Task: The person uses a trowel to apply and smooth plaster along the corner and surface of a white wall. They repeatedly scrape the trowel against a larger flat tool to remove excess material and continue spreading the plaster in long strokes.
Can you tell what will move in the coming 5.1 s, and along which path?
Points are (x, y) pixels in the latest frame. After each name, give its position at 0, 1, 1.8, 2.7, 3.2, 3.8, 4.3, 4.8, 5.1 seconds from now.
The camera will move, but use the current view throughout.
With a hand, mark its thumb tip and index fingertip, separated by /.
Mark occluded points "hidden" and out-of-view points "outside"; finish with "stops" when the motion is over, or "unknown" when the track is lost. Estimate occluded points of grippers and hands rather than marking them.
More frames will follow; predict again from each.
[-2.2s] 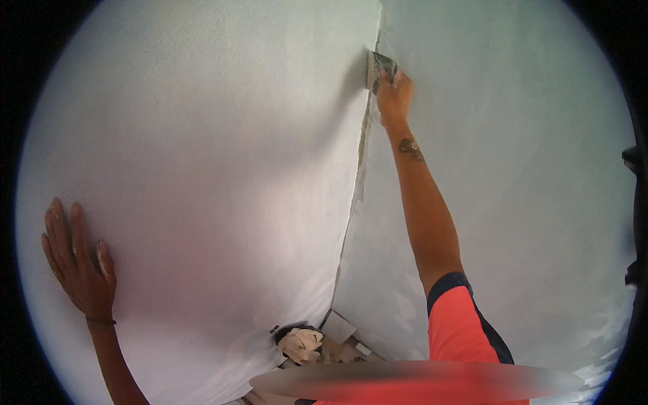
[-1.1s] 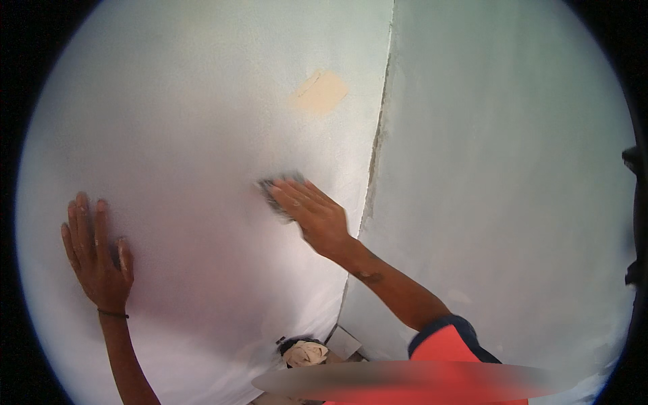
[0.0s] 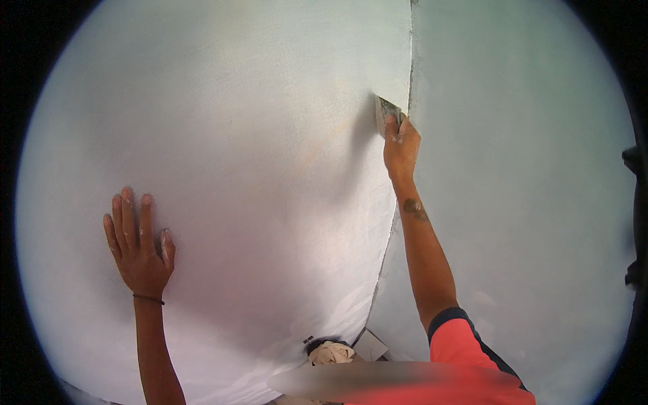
small flat metal putty scraper: (389, 115) (400, 24) (404, 32) (396, 54) (238, 28) outside hidden hidden outside
left hand: (158, 225)/(148, 196) (170, 228)/(162, 196) (174, 233)/(166, 202) (152, 251)/(139, 227) (140, 272)/(118, 255) (153, 264)/(134, 242) (155, 252)/(135, 232) (153, 258)/(137, 237) (150, 271)/(135, 252)
right hand: (392, 117)/(386, 116) (392, 38)/(397, 19) (399, 20)/(404, 28) (393, 46)/(395, 48) (246, 49)/(234, 30) outside unknown

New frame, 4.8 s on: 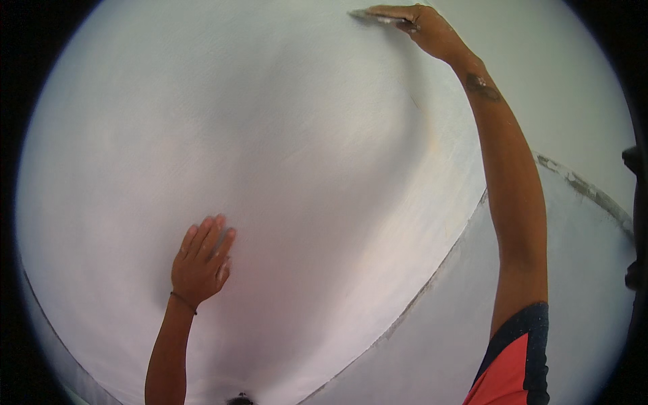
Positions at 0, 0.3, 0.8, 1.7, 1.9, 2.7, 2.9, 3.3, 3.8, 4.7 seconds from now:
small flat metal putty scraper: (375, 17) (439, 135) (484, 218) (468, 217) (437, 230) (366, 361) (420, 298) (390, 318) (389, 319) (408, 285)
left hand: (221, 254)/(232, 230) (207, 260)/(215, 236) (201, 257)/(209, 233) (196, 262)/(194, 230) (199, 261)/(196, 228) (236, 254)/(240, 217) (268, 239)/(282, 207) stops
right hand: (394, 21)/(370, 11) (456, 140)/(428, 135) (480, 220)/(479, 219) (464, 231)/(467, 218) (442, 244)/(439, 228) (371, 365)/(367, 361) (410, 308)/(420, 297) (389, 334)/(397, 317) (392, 332)/(394, 317) (409, 304)/(414, 288)

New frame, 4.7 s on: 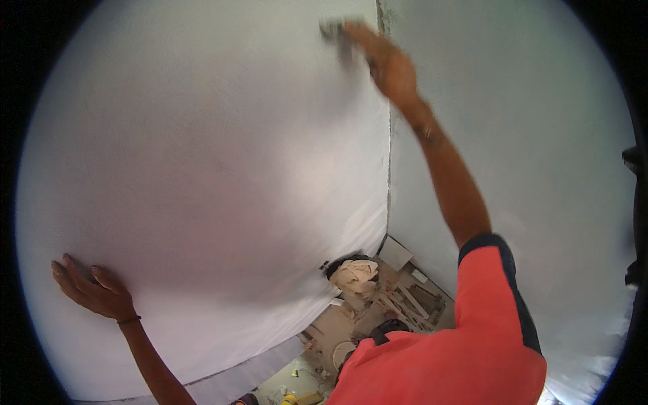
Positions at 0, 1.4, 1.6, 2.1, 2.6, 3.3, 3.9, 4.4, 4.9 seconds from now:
small flat metal putty scraper: (340, 34) (287, 123) (303, 56) (336, 12) (390, 38) (358, 45) (249, 123) (265, 205) (204, 191)
right hand: (372, 57)/(350, 33) (311, 111)/(301, 78) (312, 97)/(311, 59) (360, 45)/(340, 27) (387, 63)/(385, 48) (357, 51)/(352, 53) (268, 134)/(250, 109) (275, 186)/(260, 166) (228, 205)/(202, 191)

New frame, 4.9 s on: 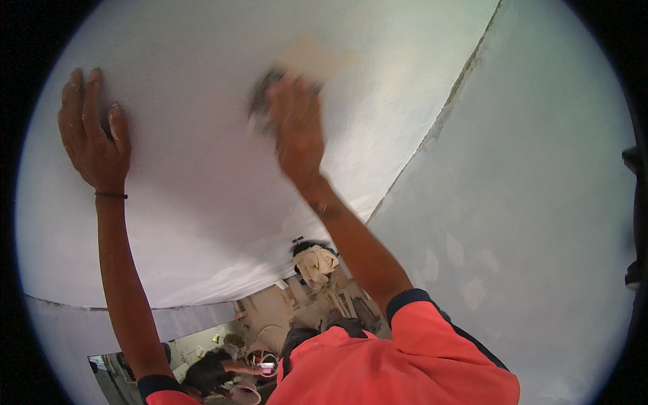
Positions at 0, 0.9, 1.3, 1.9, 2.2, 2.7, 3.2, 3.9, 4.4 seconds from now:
small flat metal putty scraper: (277, 99) (358, 36) (324, 178) (297, 170) outside (340, 94) (320, 175) (403, 173) (390, 143)
left hand: (118, 100)/(104, 71) (118, 99)/(105, 70) (108, 104)/(95, 73) (120, 96)/(104, 66) (122, 97)/(109, 66) (123, 95)/(113, 65) (118, 101)/(110, 71) (104, 124)/(83, 89) (98, 125)/(76, 93)
right hand: (289, 125)/(278, 97) (375, 60)/(353, 26) (332, 181)/(311, 173) (305, 165)/(286, 153) outside (360, 95)/(329, 76) (337, 178)/(317, 165) (401, 177)/(406, 174) (387, 157)/(397, 142)

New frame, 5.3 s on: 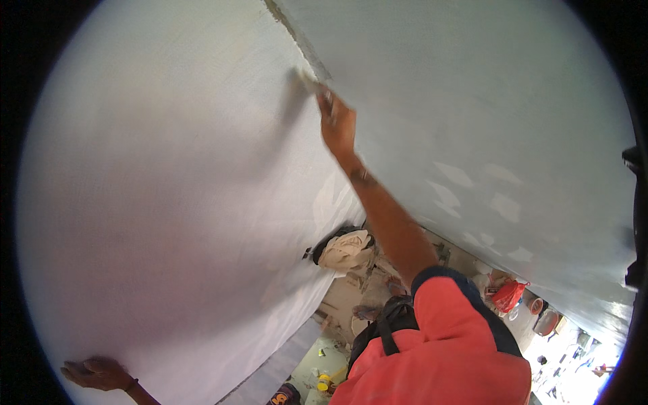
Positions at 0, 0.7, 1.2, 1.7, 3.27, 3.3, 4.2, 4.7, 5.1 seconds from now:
small flat metal putty scraper: (315, 87) (258, 179) (221, 250) (262, 248) (230, 283) (232, 285) (219, 261) (319, 118) (225, 331)
right hand: (319, 100)/(321, 90) (264, 190)/(250, 173) (233, 257)/(214, 245) (264, 253)/(248, 240) (249, 253)/(246, 230) (241, 260)/(237, 236) (229, 267)/(212, 256) (321, 122)/(321, 124) (233, 336)/(221, 326)

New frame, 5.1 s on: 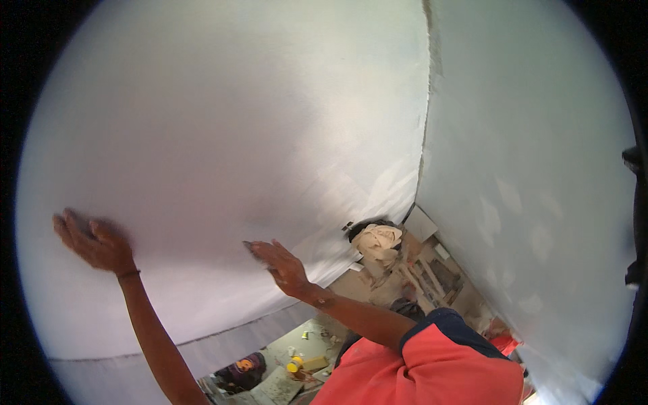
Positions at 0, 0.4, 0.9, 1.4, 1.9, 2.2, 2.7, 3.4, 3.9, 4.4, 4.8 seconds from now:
small flat metal putty scraper: (257, 252) (343, 233) (359, 270) (269, 325) (245, 353) (205, 329) (205, 266) (201, 269) (186, 272) (197, 282) (163, 287)
left hand: (93, 220)/(69, 204) (96, 204)/(71, 194) (292, 297)/(287, 291) (300, 362)/(300, 347) (247, 354)/(248, 343) (214, 330)/(212, 328) (217, 268)/(197, 274) (220, 281)/(208, 275) (201, 280)/(181, 276) (210, 283)/(190, 285) (176, 290)/(168, 291)
right hand: (264, 260)/(257, 245) (355, 226)/(345, 223) (360, 265)/(355, 263) (269, 324)/(274, 320) (271, 333)/(272, 334) (191, 208)/(190, 209) (88, 143)/(93, 134) (91, 130)/(94, 124) (90, 128)/(93, 119) (90, 130)/(95, 114) (88, 137)/(90, 124)

